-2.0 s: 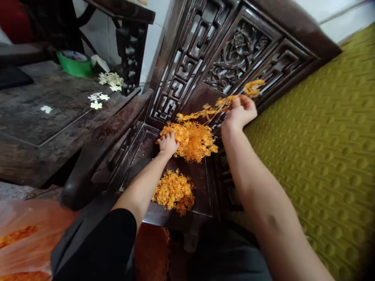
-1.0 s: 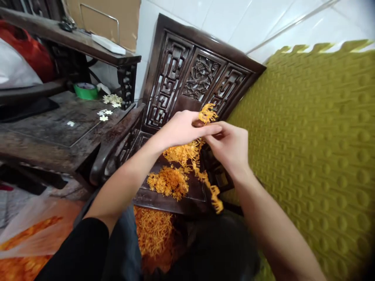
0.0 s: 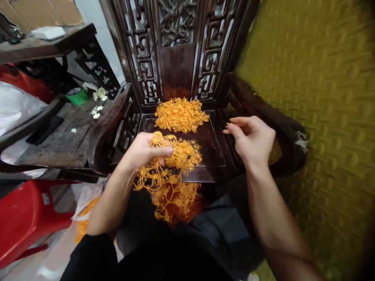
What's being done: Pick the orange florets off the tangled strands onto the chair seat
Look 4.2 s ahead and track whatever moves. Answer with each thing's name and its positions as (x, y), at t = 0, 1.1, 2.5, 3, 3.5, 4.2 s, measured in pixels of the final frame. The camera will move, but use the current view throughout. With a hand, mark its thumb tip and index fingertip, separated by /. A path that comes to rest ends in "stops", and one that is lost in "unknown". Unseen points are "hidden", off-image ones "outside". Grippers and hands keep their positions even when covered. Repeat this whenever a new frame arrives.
branching orange floret strand: (158, 170) (158, 206) (172, 170) (184, 196) (185, 191) (185, 186)
left hand: (180, 151)/(174, 152) (192, 183)/(182, 187) (174, 151)/(165, 149) (183, 172)/(171, 165) (181, 167)/(168, 164) (163, 149)/(150, 150)
right hand: (220, 129)/(216, 127) (186, 160)/(180, 163) (168, 177)/(172, 159) (182, 166)/(180, 163) (186, 169)/(184, 168) (190, 151)/(184, 148)

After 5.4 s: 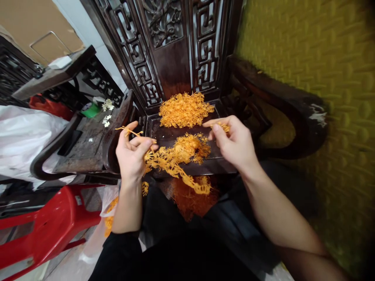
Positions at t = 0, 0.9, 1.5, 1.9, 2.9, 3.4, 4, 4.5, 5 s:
branching orange floret strand: (167, 162) (169, 174) (163, 173) (179, 162) (172, 154) (171, 154) (170, 154) (176, 156) (169, 159)
small bunch of orange florets: hidden hidden hidden hidden hidden (207, 131) (220, 129) (209, 137) (218, 129)
left hand: (155, 139)/(140, 126) (166, 143)/(157, 133) (157, 132)/(145, 125) (174, 142)/(166, 127) (181, 147)/(159, 125) (172, 146)/(156, 126) (175, 153)/(162, 127) (178, 156)/(166, 131) (178, 161)/(171, 134)

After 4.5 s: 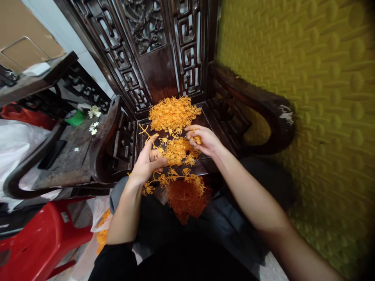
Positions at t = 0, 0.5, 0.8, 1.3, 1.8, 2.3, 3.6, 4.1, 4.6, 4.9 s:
branching orange floret strand: (167, 160) (161, 164) (163, 166) (159, 169) (163, 175) (157, 164) (148, 159) (154, 158) (160, 154) (147, 156)
small bunch of orange florets: (197, 140) (205, 131) (193, 143) (203, 130) hidden hidden hidden hidden hidden hidden
left hand: (169, 161)/(157, 136) (169, 165)/(161, 139) (171, 168)/(164, 140) (168, 171)/(161, 141) (168, 178)/(165, 143) (166, 165)/(155, 137) (150, 149)/(139, 133) (156, 147)/(149, 137) (165, 166)/(161, 142) (161, 167)/(158, 145)
right hand: (189, 134)/(190, 131) (199, 122)/(199, 125) (186, 136)/(180, 132) (194, 118)/(197, 124) (184, 126)/(191, 134) (177, 138)/(174, 138) (172, 150)/(170, 135) (166, 151)/(167, 153) (174, 141)/(178, 139) (202, 121)/(207, 121)

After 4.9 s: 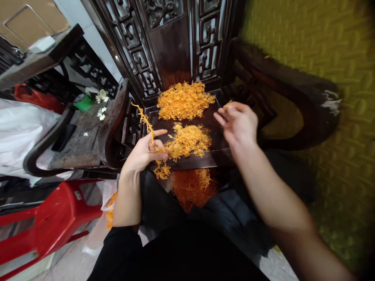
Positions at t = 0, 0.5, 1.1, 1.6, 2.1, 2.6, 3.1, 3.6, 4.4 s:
branching orange floret strand: (156, 144) (164, 139) (168, 139) (141, 131) (156, 135) (165, 137) (158, 139) (157, 140) (162, 144)
left hand: (170, 157)/(167, 133) (173, 134)/(177, 137) (178, 141)/(181, 143) (162, 126)/(155, 134) (179, 139)/(172, 138) (184, 140)/(179, 140) (178, 141)/(173, 146) (176, 143)/(171, 149) (184, 151)/(176, 157)
right hand: (220, 108)/(225, 109) (176, 146)/(171, 139) (173, 155)/(171, 155) (176, 179)/(176, 181) (184, 133)/(185, 139) (189, 131)/(186, 135) (208, 113)/(206, 115) (203, 115)/(202, 120) (219, 101)/(217, 117)

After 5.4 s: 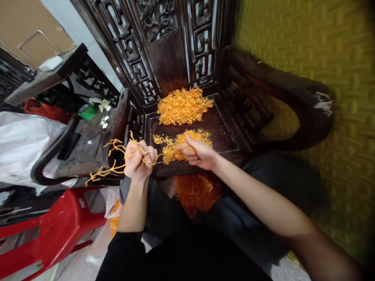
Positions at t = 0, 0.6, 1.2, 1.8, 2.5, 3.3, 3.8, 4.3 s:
branching orange floret strand: (130, 156) (199, 142) (165, 188) (169, 164) (175, 154) (168, 148) (177, 160) hidden
left hand: (139, 152)/(144, 155) (146, 141)/(146, 130) (176, 159)/(172, 163) (171, 149)/(169, 144) (174, 142)/(174, 148) (171, 145)/(165, 156) (179, 160)/(169, 166) unknown
right hand: (180, 139)/(178, 148) (202, 127)/(204, 134) (205, 118)/(206, 127) (183, 136)/(179, 133) (175, 153)/(179, 157) (196, 120)/(198, 129) (177, 142)/(173, 148) (213, 112)/(210, 114)

